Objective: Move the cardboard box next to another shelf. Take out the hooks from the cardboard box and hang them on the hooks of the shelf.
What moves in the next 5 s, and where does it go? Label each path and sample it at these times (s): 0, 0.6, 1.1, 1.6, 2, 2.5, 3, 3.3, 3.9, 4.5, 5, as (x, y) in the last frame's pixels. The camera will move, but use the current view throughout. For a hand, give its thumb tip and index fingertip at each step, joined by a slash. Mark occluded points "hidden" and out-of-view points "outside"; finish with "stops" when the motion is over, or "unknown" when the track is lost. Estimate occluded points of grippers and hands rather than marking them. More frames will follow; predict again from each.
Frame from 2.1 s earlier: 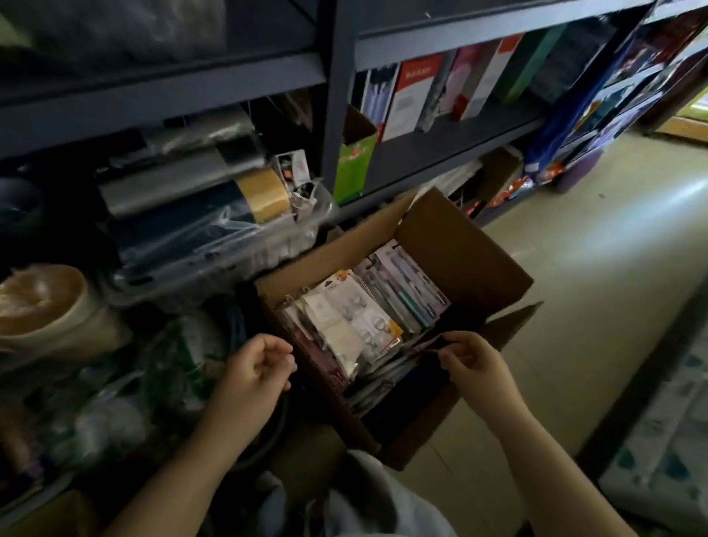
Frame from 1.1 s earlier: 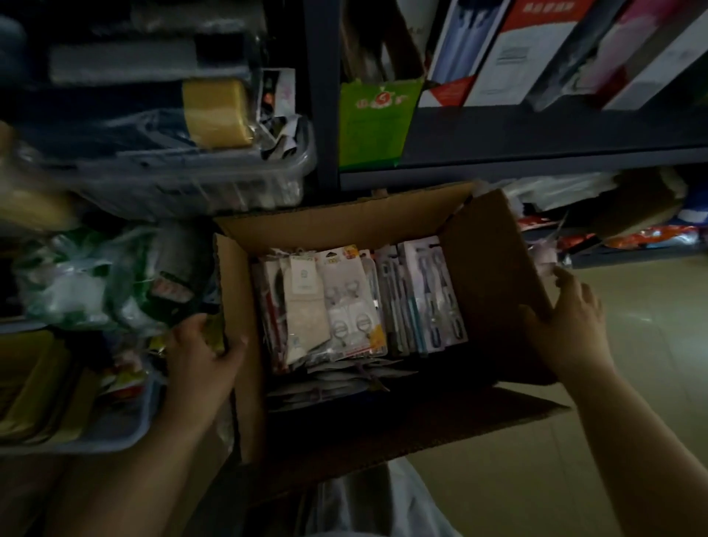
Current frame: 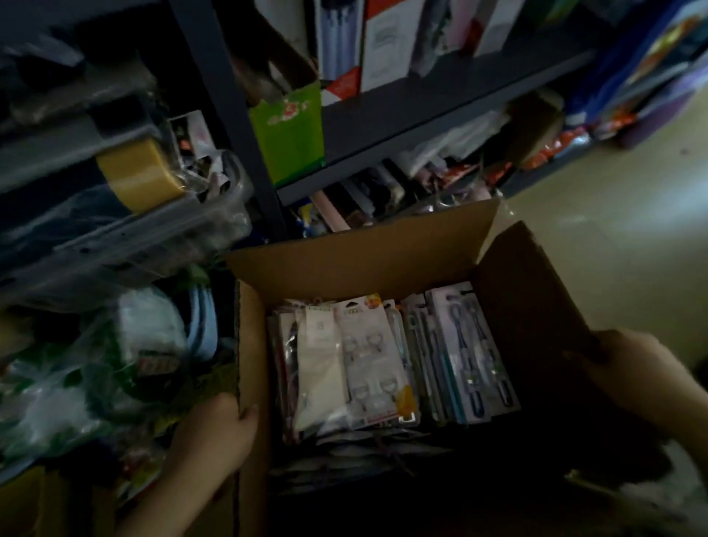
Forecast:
open cardboard box: (404, 393) (601, 390) outside (652, 227) (598, 242) (580, 242) (575, 243) (585, 239) stops
pack of four adhesive hooks: (374, 361) (374, 361) (374, 361) (374, 361) (374, 361) (374, 361) (374, 361) (374, 361) (547, 250) stops
left hand: (255, 395)/(240, 427) (484, 302)/(473, 311) (630, 186)/(621, 186) (588, 176)/(585, 175) (550, 199)/(543, 200) (531, 205)/(526, 207) (525, 206)/(516, 205) (559, 212)/(560, 207) (535, 233)/(536, 231) (528, 236)/(532, 233) (528, 236)/(531, 234)
right hand: (562, 355)/(571, 365) outside outside outside (659, 282)/(658, 286) (630, 284)/(630, 287) (618, 282)/(621, 284) (611, 253)/(624, 247) (545, 254)/(545, 262) (539, 257)/(538, 264) (542, 252)/(537, 263)

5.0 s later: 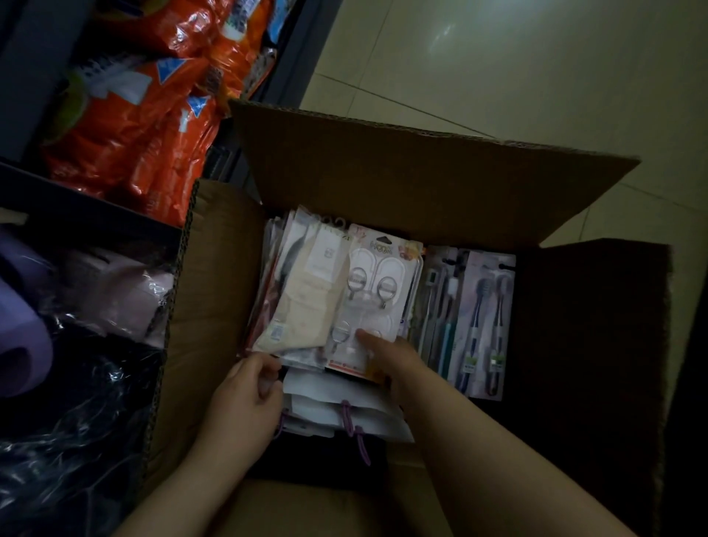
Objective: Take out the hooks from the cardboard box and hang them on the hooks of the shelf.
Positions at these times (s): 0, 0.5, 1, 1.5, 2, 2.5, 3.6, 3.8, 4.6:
pack of four adhesive hooks: (368, 304) (440, 322) hidden hidden hidden hidden hidden hidden hidden
left hand: (276, 382)/(283, 368) (267, 416)/(273, 415) unknown
right hand: (357, 331)/(370, 335) (446, 362)/(462, 343) unknown

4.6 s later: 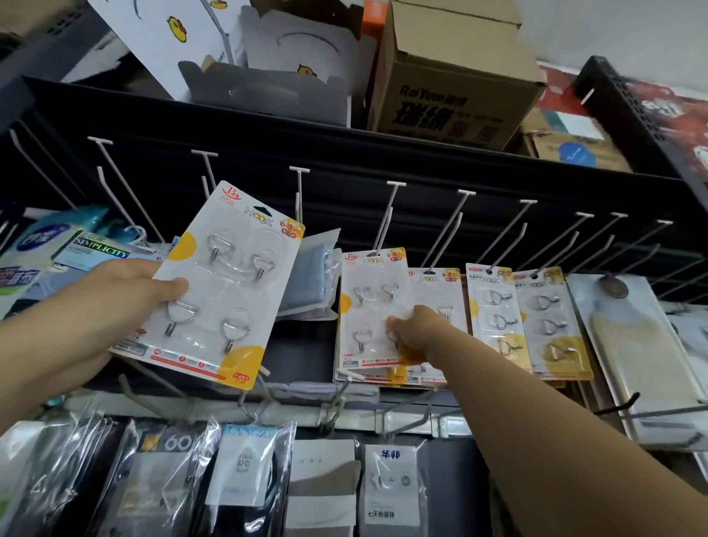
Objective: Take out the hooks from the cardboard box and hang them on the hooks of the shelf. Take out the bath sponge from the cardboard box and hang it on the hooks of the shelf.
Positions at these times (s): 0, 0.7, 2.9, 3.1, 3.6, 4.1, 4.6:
pack of four adhesive hooks: (214, 286) (314, 275) (464, 482) hidden hidden hidden hidden
left hand: (189, 284)/(198, 282) (284, 281)/(296, 280) unknown
right hand: (391, 316)/(405, 322) (372, 261)/(357, 283) outside unknown

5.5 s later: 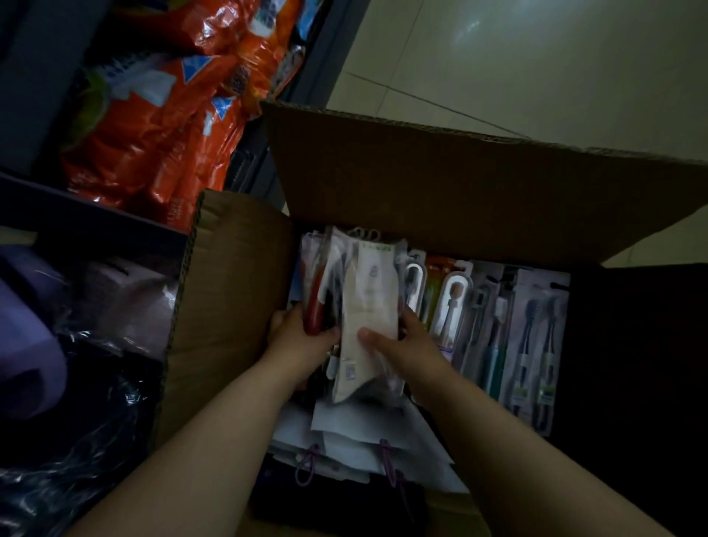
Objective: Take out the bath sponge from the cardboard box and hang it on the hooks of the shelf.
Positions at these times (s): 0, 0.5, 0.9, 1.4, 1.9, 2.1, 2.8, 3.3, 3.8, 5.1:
packaged cream socks: (368, 316) (374, 325) (435, 344) hidden hidden hidden hidden hidden hidden hidden
packaged red socks: (317, 299) (331, 320) (328, 361) hidden hidden hidden hidden hidden hidden hidden
left hand: (346, 325)/(320, 304) (386, 321)/(352, 295) (439, 352)/(390, 268) unknown
right hand: (360, 328)/(376, 301) (360, 353)/(371, 314) (408, 370)/(422, 273) unknown

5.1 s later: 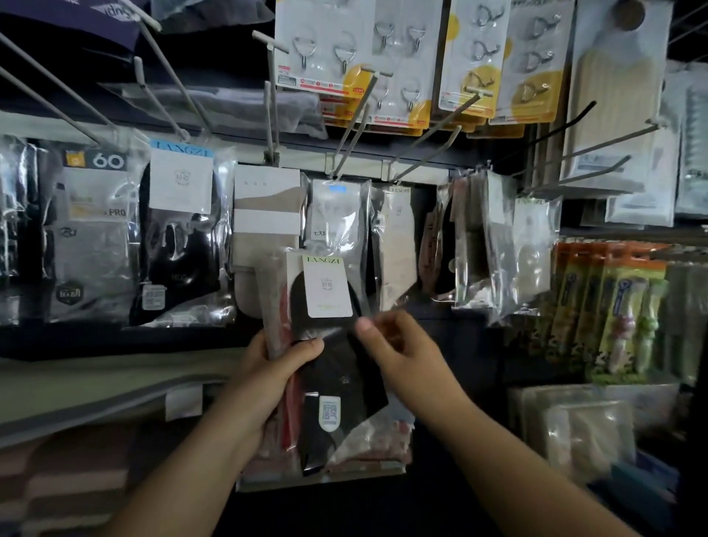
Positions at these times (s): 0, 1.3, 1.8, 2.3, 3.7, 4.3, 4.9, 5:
packaged black socks: (332, 360) (381, 242) (381, 242) (381, 242) hidden hidden hidden hidden
packaged red socks: (288, 371) (304, 353) (355, 342) (423, 246) (375, 260) (375, 260) hidden hidden
packaged pink socks: hidden hidden (287, 369) (320, 328) (417, 249) (381, 254) stops
packaged beige socks: hidden hidden hidden hidden (314, 331) (321, 338) (436, 257) (426, 248)
left hand: (336, 349)/(316, 323) (308, 344)/(304, 319) (340, 325)/(332, 310) (323, 313)/(314, 299) (308, 311)/(297, 297) (317, 319)/(304, 303) (311, 314)/(305, 301) (312, 311)/(306, 299)
right hand: (355, 324)/(363, 329) (412, 290)/(443, 267) (361, 341)/(380, 330) (429, 251)/(437, 240) (431, 254)/(446, 250) (401, 293)/(428, 262) (438, 269)/(452, 266) (430, 254)/(442, 253)

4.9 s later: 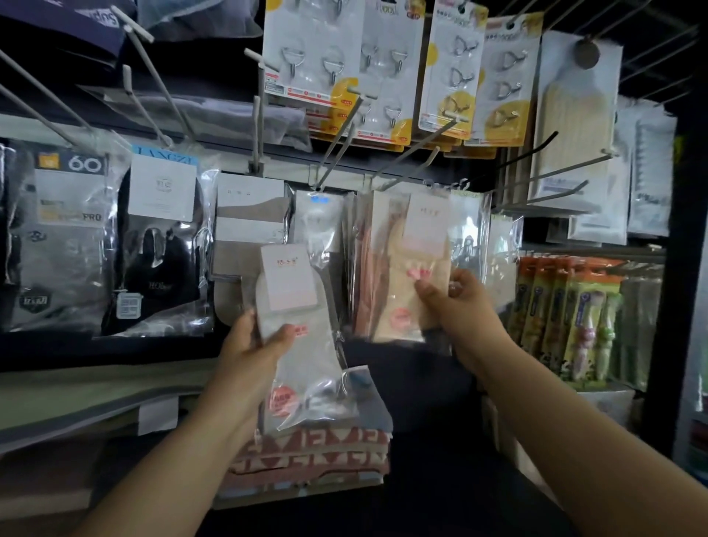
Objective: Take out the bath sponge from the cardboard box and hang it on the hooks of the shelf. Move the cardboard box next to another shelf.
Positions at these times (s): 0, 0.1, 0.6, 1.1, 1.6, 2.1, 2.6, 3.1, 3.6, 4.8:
packaged beige socks: (415, 269) (406, 260) (394, 265) (394, 265) hidden hidden hidden hidden hidden hidden
packaged light grey socks: (297, 338) (300, 337) (311, 342) (409, 297) (397, 265) (401, 269) hidden hidden hidden hidden
left hand: (294, 323)/(288, 310) (294, 321)/(288, 308) (306, 327)/(299, 312) (330, 321)/(331, 301) (312, 337)/(318, 318) (326, 381)/(338, 377) outside outside outside outside
right hand: (417, 281)/(430, 278) (410, 267)/(421, 266) (402, 312)/(434, 281) (416, 285)/(417, 294) (400, 259)/(399, 270) (459, 360)/(471, 337) outside unknown

